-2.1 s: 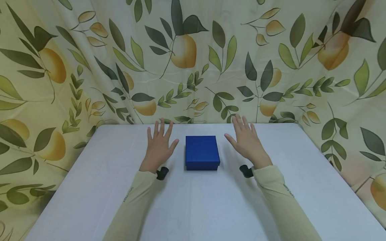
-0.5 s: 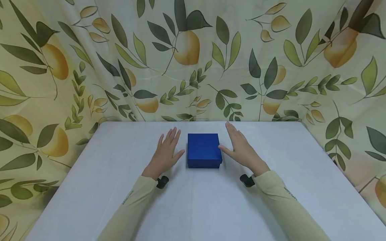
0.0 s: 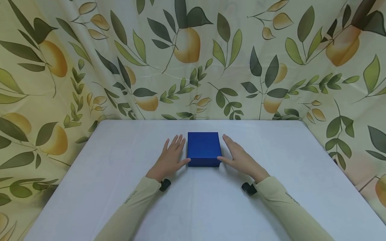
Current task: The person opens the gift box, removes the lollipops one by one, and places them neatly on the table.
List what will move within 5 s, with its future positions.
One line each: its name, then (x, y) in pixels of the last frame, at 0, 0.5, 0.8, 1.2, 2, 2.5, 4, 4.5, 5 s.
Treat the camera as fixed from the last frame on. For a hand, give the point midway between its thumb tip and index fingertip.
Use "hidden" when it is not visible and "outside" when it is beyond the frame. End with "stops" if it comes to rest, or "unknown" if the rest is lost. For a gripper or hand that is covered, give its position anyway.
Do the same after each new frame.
blue gift box lid: (204, 147) (204, 147) (204, 146) (205, 146) (205, 141) (199, 133) (147, 147) (147, 152) (146, 155)

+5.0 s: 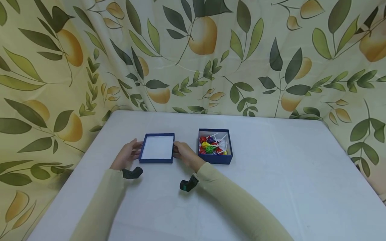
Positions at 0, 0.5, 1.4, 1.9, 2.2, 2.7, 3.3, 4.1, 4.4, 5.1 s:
left hand: (147, 141) (159, 130) (203, 140) (206, 142) stops
right hand: (180, 144) (188, 138) (236, 129) (239, 134) (234, 135) (225, 138) (222, 141) (223, 147) (223, 147) (220, 145)

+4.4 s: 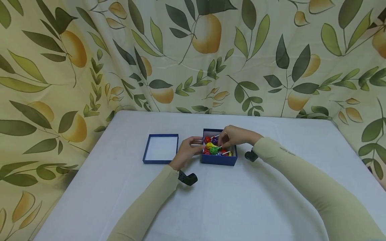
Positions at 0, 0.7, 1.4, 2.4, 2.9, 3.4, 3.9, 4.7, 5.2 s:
green lollipop: (214, 150) (214, 150) (212, 148) (229, 136) (256, 140) (270, 144) (266, 148) (254, 146) (254, 143)
right hand: (227, 148) (225, 146) (225, 142) (245, 133) (273, 139) (287, 148) (284, 150) (270, 146) (269, 142)

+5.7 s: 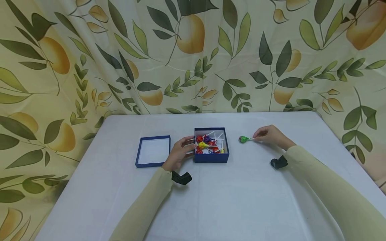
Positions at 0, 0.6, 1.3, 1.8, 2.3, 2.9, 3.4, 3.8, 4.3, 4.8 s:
right hand: (260, 139) (260, 140) (262, 133) (259, 125) (244, 122) (220, 127) (212, 137) (212, 142) stops

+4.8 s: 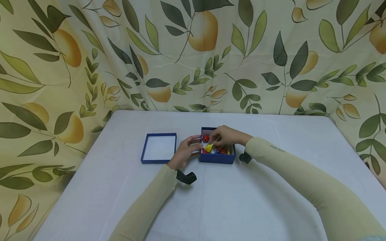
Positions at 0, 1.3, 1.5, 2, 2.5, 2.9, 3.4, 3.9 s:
yellow lollipop: (209, 147) (209, 139) (212, 136) (222, 131) (244, 132) (253, 140) (253, 149) (253, 152)
right hand: (219, 145) (220, 134) (222, 133) (235, 129) (258, 131) (267, 140) (268, 149) (267, 153)

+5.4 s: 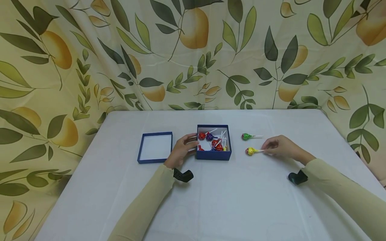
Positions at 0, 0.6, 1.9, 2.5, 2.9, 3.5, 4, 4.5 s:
right hand: (269, 151) (273, 148) (225, 131) (216, 145) (217, 147) (218, 149) (217, 147) (216, 143)

